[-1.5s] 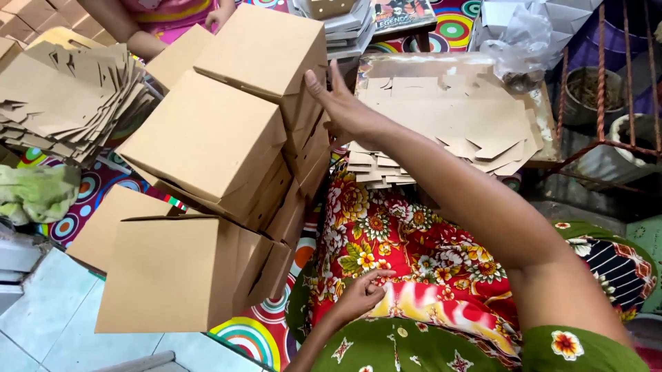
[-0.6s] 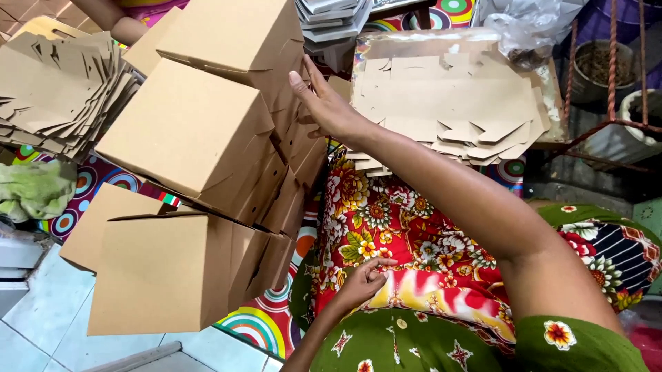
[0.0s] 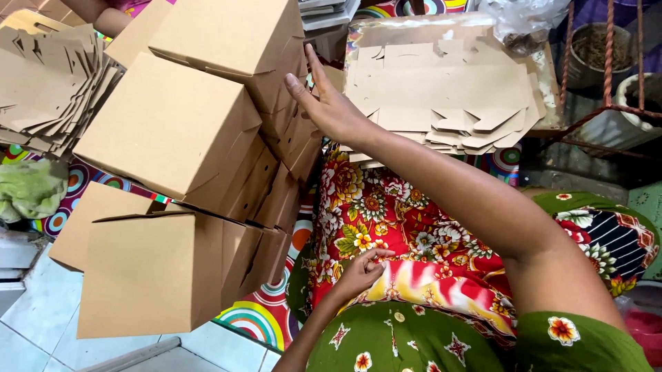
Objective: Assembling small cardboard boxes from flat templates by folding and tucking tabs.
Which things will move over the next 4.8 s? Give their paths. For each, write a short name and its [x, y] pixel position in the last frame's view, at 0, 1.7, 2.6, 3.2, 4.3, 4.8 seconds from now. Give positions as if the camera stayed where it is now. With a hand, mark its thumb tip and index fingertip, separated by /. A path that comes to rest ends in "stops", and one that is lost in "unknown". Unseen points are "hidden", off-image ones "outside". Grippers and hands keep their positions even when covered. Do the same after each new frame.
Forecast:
brown cardboard box template: [440, 91] [440, 91] [448, 97] [452, 232] [433, 257] [414, 255]
left hand: [384, 266]/[393, 255] [388, 269]/[401, 255] [389, 264]/[400, 257] [389, 265]/[397, 253] [375, 278]/[379, 274] [345, 281]/[350, 268]
right hand: [290, 80]/[309, 42] [580, 303]/[572, 270] [464, 109]/[452, 101] [494, 270]/[470, 263] [437, 261]/[421, 241] [408, 250]/[394, 241]

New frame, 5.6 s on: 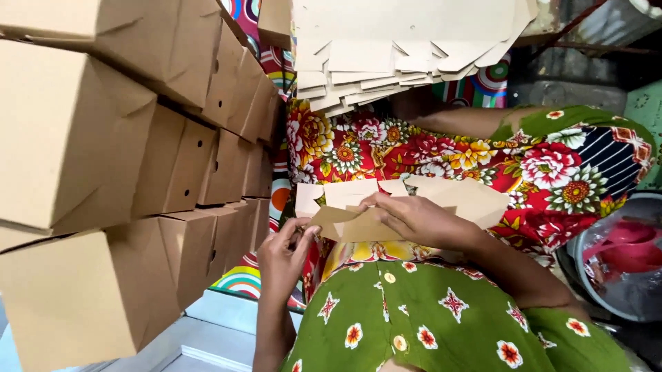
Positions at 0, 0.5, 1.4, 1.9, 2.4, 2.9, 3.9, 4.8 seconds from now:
brown cardboard box template: [383, 209] [396, 203] [390, 199] [390, 198] [394, 184] [363, 181] [360, 191] [355, 184]
left hand: [314, 232]/[311, 227] [324, 236]/[323, 233] [339, 241]/[340, 236] [338, 238]/[340, 232] [346, 232]/[346, 226] [358, 230]/[359, 227] [344, 226]/[348, 199] [359, 229]/[332, 186]
right hand: [376, 219]/[363, 210] [391, 218]/[373, 205] [375, 223]/[359, 216] [450, 254]/[434, 240] [433, 220]/[425, 207] [391, 219]/[391, 216] [385, 170]/[376, 176] [395, 231]/[387, 227]

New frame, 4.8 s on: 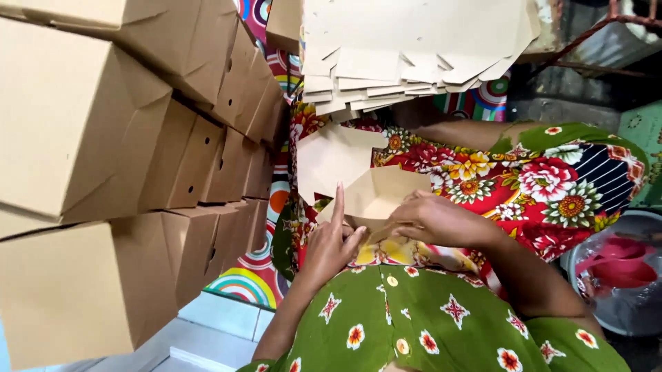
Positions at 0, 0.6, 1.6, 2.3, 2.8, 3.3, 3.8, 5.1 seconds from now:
brown cardboard box template: [360, 186] [354, 210] [352, 214] [344, 210] [350, 210] [351, 211] [356, 199] [387, 204]
left hand: [362, 232]/[337, 187] [323, 241]/[303, 198] [348, 239]/[349, 235] [342, 237]/[342, 228] [342, 237]/[344, 232] [341, 249]/[344, 248] [339, 245]/[349, 235] [350, 216]/[358, 215]
right hand: [398, 235]/[390, 231] [405, 220]/[392, 220] [383, 235]/[372, 223] [375, 229]/[371, 220] [394, 221]/[378, 206] [408, 195]/[392, 180] [372, 159]/[347, 166] [428, 192]/[414, 186]

